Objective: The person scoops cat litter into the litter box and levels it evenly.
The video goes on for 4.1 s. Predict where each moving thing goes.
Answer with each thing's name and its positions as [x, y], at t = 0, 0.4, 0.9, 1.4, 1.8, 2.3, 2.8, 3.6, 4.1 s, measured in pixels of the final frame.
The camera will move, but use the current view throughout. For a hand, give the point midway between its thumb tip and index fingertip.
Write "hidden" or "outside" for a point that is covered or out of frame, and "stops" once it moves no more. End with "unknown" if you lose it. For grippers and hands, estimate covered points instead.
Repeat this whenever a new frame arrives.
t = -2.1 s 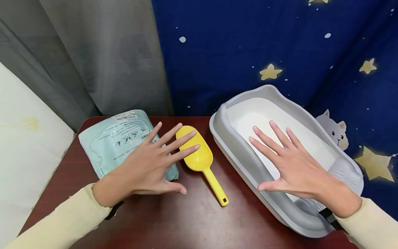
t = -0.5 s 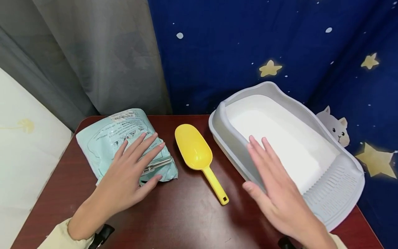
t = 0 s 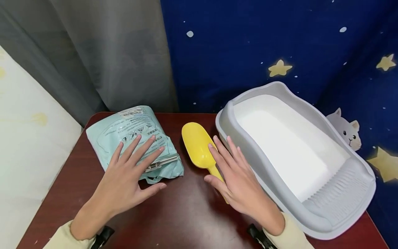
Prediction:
bear-shaped sealing clip: [157, 164] [157, 164] [157, 164] [157, 164] [150, 176] stops
left hand: [160, 166] [142, 164] [131, 170] [138, 174] [137, 175] [133, 174] stops
right hand: [204, 161] [192, 155] [184, 158] [158, 166] [148, 168] [145, 168] [145, 169] [148, 170] [152, 169]

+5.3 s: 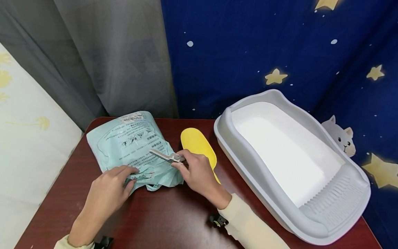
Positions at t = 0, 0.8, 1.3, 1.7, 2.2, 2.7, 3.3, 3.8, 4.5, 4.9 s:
bear-shaped sealing clip: [170, 158] [188, 165] [196, 177] [198, 187] [198, 193] stops
left hand: [131, 177] [131, 177] [131, 177] [131, 177] [131, 177] [131, 178] [129, 181] [126, 183] [126, 185] [125, 190]
right hand: [169, 161] [189, 167] [195, 178] [195, 188] [193, 194] [195, 195] [199, 194] [200, 190] [206, 179] [209, 174]

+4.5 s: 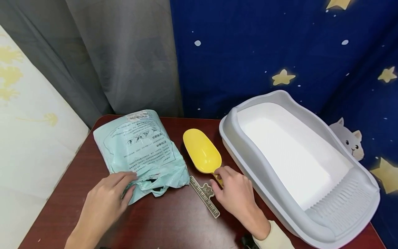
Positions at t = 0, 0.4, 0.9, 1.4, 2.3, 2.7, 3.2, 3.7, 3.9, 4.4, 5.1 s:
left hand: [131, 183] [131, 188] [130, 194] [134, 202] [130, 186] [125, 184] [121, 185] [117, 177] [114, 175] [111, 177] [122, 182]
right hand: [210, 179] [214, 175] [218, 176] [216, 174] [219, 179] [220, 182] [220, 183] [220, 183] [220, 181] [221, 177] [220, 176]

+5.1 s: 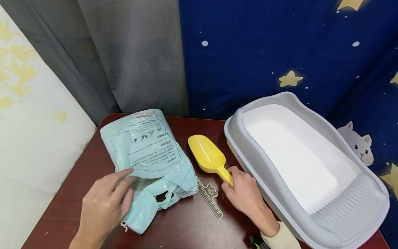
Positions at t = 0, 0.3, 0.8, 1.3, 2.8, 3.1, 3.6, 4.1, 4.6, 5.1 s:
yellow plastic scoop: [213, 163] [212, 160] [199, 159] [183, 190] [182, 203] [183, 202] [182, 203] [179, 203] [175, 201] [169, 198]
left hand: [127, 181] [131, 181] [129, 176] [130, 176] [125, 180] [129, 178] [131, 174] [135, 173] stops
right hand: [224, 178] [223, 176] [217, 180] [209, 206] [208, 219] [209, 220] [208, 218] [203, 220] [198, 219] [190, 214]

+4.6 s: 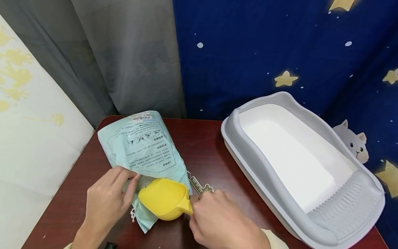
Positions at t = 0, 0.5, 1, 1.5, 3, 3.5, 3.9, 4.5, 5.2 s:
yellow plastic scoop: [172, 202] [165, 199] [161, 196] [158, 194] [156, 195] [160, 197] [166, 200] [173, 205] [181, 210]
right hand: [194, 219] [186, 215] [180, 210] [173, 208] [173, 209] [179, 212] [185, 212] [194, 218] [203, 223]

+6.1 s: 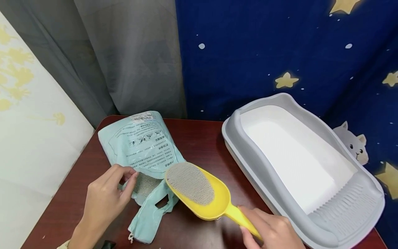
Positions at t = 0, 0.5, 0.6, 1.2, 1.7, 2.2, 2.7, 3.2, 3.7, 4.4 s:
yellow plastic scoop: [212, 201] [232, 189] [236, 188] [258, 178] [275, 170] [293, 159] [309, 156] [318, 160] [318, 164] [315, 170]
right hand: [237, 219] [257, 211] [259, 210] [283, 207] [297, 200] [317, 189] [332, 185] [339, 187] [341, 189] [336, 190]

